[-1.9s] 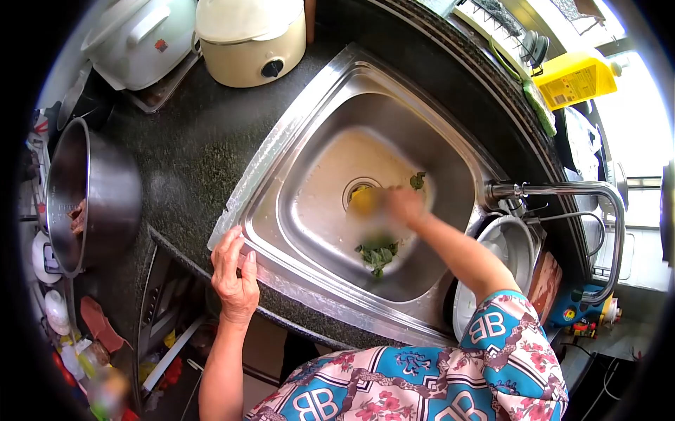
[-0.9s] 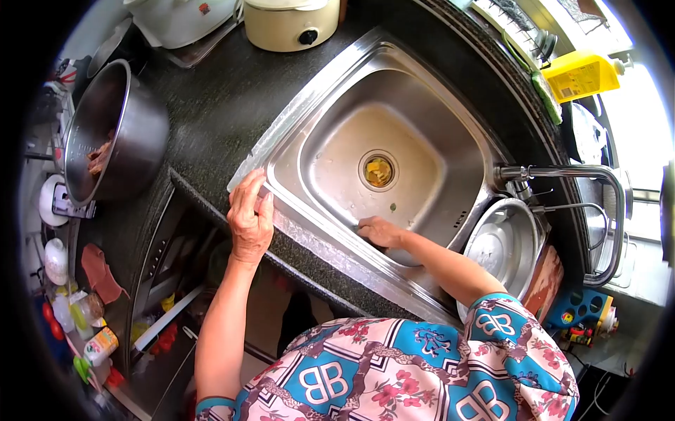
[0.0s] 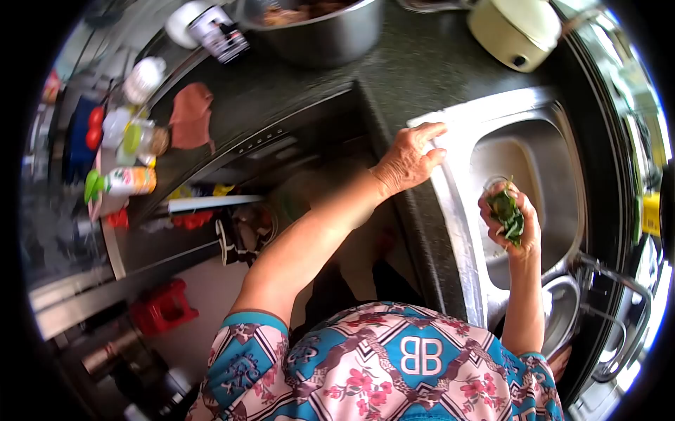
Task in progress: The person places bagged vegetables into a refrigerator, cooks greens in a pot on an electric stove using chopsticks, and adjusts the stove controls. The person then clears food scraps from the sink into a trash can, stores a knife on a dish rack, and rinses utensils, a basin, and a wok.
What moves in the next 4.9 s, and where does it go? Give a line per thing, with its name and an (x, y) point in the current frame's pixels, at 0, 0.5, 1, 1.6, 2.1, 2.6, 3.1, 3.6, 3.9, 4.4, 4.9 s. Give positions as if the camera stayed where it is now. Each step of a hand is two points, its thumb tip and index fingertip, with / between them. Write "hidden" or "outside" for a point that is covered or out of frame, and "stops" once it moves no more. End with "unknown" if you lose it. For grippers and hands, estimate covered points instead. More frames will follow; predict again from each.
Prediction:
green vegetable scraps: (507, 215) (306, 203) (311, 197) (311, 197) (311, 197) hidden hidden hidden hidden hidden hidden
left hand: (440, 151)/(445, 130) (239, 259)/(239, 252) (232, 285)/(229, 279) (246, 240)/(244, 223) (256, 120)/(252, 109) (258, 100)/(250, 97) (257, 99)/(250, 95) (254, 100)/(247, 95) (251, 102)/(244, 97) (255, 102)/(248, 97) (267, 99)/(254, 93)
right hand: (515, 189)/(498, 189) (301, 186)/(300, 189) (317, 188)/(317, 190) (316, 198)/(318, 198) (517, 217)/(518, 218) (489, 241)/(493, 245) (507, 208)/(506, 210) (469, 228)/(473, 229) (466, 224)/(464, 225) (516, 204)/(514, 201) (491, 209)/(495, 209)

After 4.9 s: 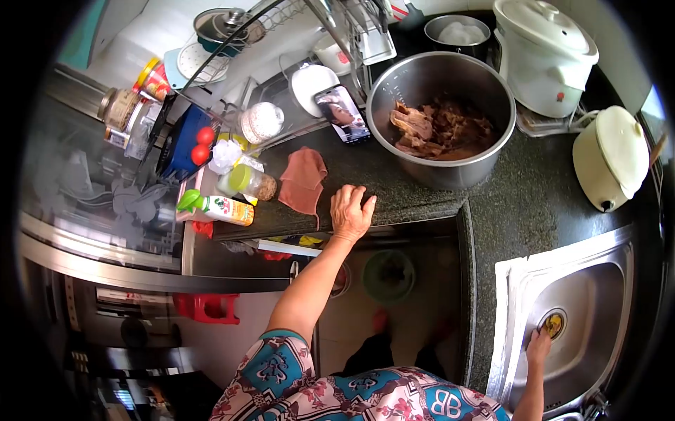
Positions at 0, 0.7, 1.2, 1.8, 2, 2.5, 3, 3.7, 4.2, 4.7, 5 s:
metal sink drain strainer: (553, 324) (552, 321) (553, 320) (577, 317) (574, 320) (394, 295) (377, 273) (384, 272) (374, 276) (354, 296) (466, 331)
left hand: (374, 199)/(364, 189) (367, 193)/(361, 186) (365, 192)/(359, 184) (367, 194)/(360, 186) (371, 197)/(363, 192) (347, 244)/(341, 235) (300, 325)/(298, 320) (319, 325)/(318, 321) (314, 330)/(313, 325) (301, 325)/(300, 316) (311, 327)/(311, 319)
right hand: (536, 331)/(540, 330) (535, 328)/(536, 331) (540, 333)/(540, 331) (567, 340)/(566, 341) (565, 344)/(566, 339) (401, 319)/(399, 318) (384, 273)/(386, 273) (392, 268)/(391, 272) (379, 288)/(380, 287) (360, 315)/(358, 309) (460, 348)/(465, 347)

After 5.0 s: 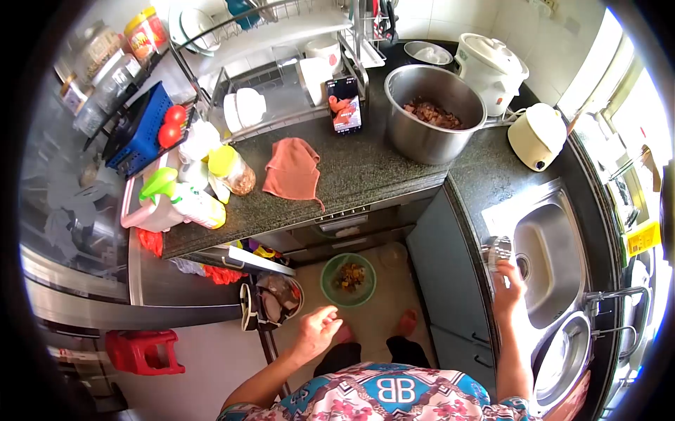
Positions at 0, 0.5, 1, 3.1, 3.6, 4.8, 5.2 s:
metal sink drain strainer: (498, 253) (535, 268) (521, 268) (521, 268) (521, 268) (521, 268) hidden
metal spatula with black handle: hidden hidden hidden hidden hidden outside (545, 356)
left hand: (339, 322)/(336, 313) (393, 316)/(391, 305) (435, 297)/(434, 285) (575, 358)/(578, 352) unknown
right hand: (494, 275)/(499, 269) (537, 274)/(537, 273) (543, 274)/(543, 268) unknown

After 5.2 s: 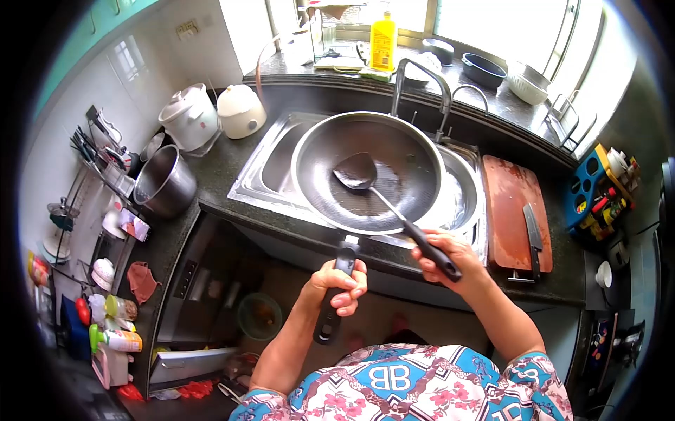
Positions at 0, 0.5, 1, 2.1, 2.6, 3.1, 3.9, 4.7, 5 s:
black wok with long handle: (367, 173) (323, 140) (317, 150) (321, 164) stops
metal spatula with black handle: (388, 205) (307, 185) (327, 196) stops
kitchen knife with black handle: (534, 238) (534, 238) (534, 238) (534, 238) (434, 187) (421, 191) (403, 186) (412, 185) (424, 177)
left hand: (351, 283)/(363, 271) (303, 213)/(317, 203) (293, 200)/(304, 197) (283, 188)/(278, 179) (409, 201)/(403, 183) (425, 192)/(421, 201) (417, 184)/(416, 179) (395, 199)/(398, 188) (403, 195)/(404, 183)
right hand: (432, 237)/(417, 231) (338, 186)/(331, 192) (420, 191)/(418, 192) (524, 242)/(531, 249) (439, 204)/(446, 197) (418, 207)/(423, 194) (412, 182)/(406, 174) (430, 206)/(427, 204) (420, 202)/(413, 177)

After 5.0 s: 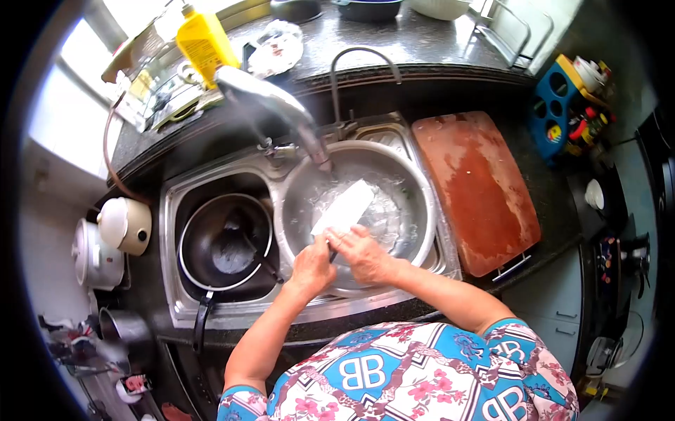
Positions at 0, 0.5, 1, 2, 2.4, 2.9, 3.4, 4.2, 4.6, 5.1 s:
kitchen knife with black handle: (342, 214) (340, 229) (339, 226) (337, 237) (284, 239) (351, 233) (444, 180) hidden hidden (188, 286)
left hand: (326, 261)/(320, 243) (321, 277)/(321, 261) (326, 258)/(322, 263) (334, 280)/(329, 269) (280, 271)/(292, 261) (372, 275)/(365, 260) (364, 266)/(367, 245) (368, 248)/(368, 239) (297, 292)/(282, 276) (170, 367)/(160, 364)
right hand: (351, 260)/(326, 235) (380, 216)/(381, 207) (384, 230)/(381, 227) (374, 200)/(372, 202) (384, 208)/(377, 207) (364, 252)/(359, 260) (445, 205)/(445, 207) (467, 82)/(470, 65) (416, 228)/(409, 209) (246, 266)/(236, 256)

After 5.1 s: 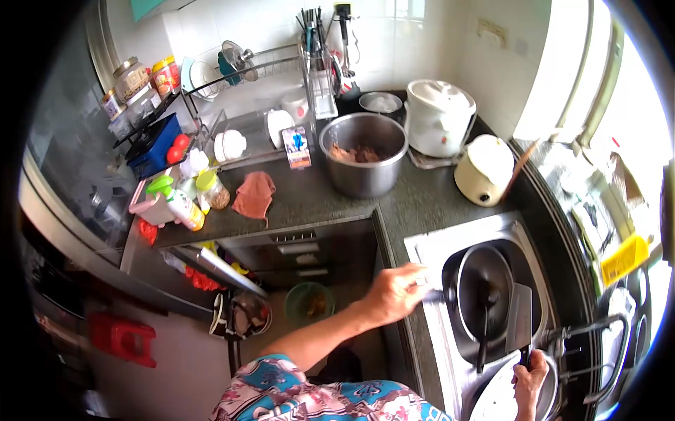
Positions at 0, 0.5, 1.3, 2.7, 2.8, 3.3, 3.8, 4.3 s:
kitchen knife with black handle: (520, 324) (398, 70) (320, 39) hidden hidden hidden hidden hidden
chrome swivel faucet spout: (620, 322) (620, 322) (620, 322) (620, 322) (620, 322) (620, 322) (624, 323) (607, 314)
left hand: (424, 285)/(427, 271) (299, 201)/(297, 196) (297, 201)/(294, 197) (417, 251)/(421, 245) (441, 270)/(446, 262) (476, 310)/(479, 304) (471, 278)/(480, 264) (437, 288)/(435, 279)
right hand: (522, 365)/(526, 354) (428, 82)/(429, 77) (328, 21)/(328, 21) (509, 420)/outside outside (534, 348)/(535, 341) (580, 392)/(596, 385) (575, 317)/(590, 302)

